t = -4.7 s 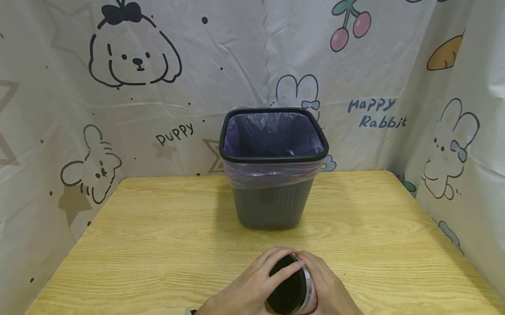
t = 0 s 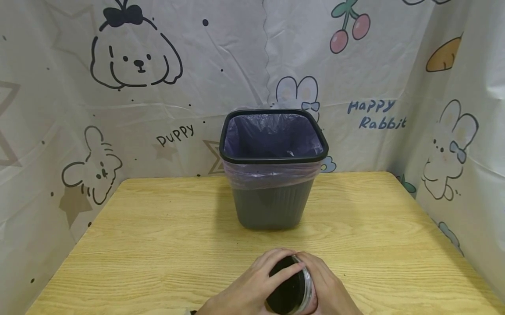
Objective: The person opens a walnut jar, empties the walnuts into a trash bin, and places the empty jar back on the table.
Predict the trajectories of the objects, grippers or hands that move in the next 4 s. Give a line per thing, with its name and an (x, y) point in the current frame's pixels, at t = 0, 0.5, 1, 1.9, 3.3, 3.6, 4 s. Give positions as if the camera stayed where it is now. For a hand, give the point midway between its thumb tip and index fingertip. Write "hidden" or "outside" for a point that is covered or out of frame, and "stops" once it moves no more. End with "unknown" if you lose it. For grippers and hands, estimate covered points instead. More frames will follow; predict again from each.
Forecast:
round black jar lid: (284, 284) (284, 284) (283, 284) (254, 281) (225, 287) (224, 291) (224, 292)
left hand: (298, 288) (297, 287) (297, 287) (267, 280) (238, 284) (237, 288) (243, 269)

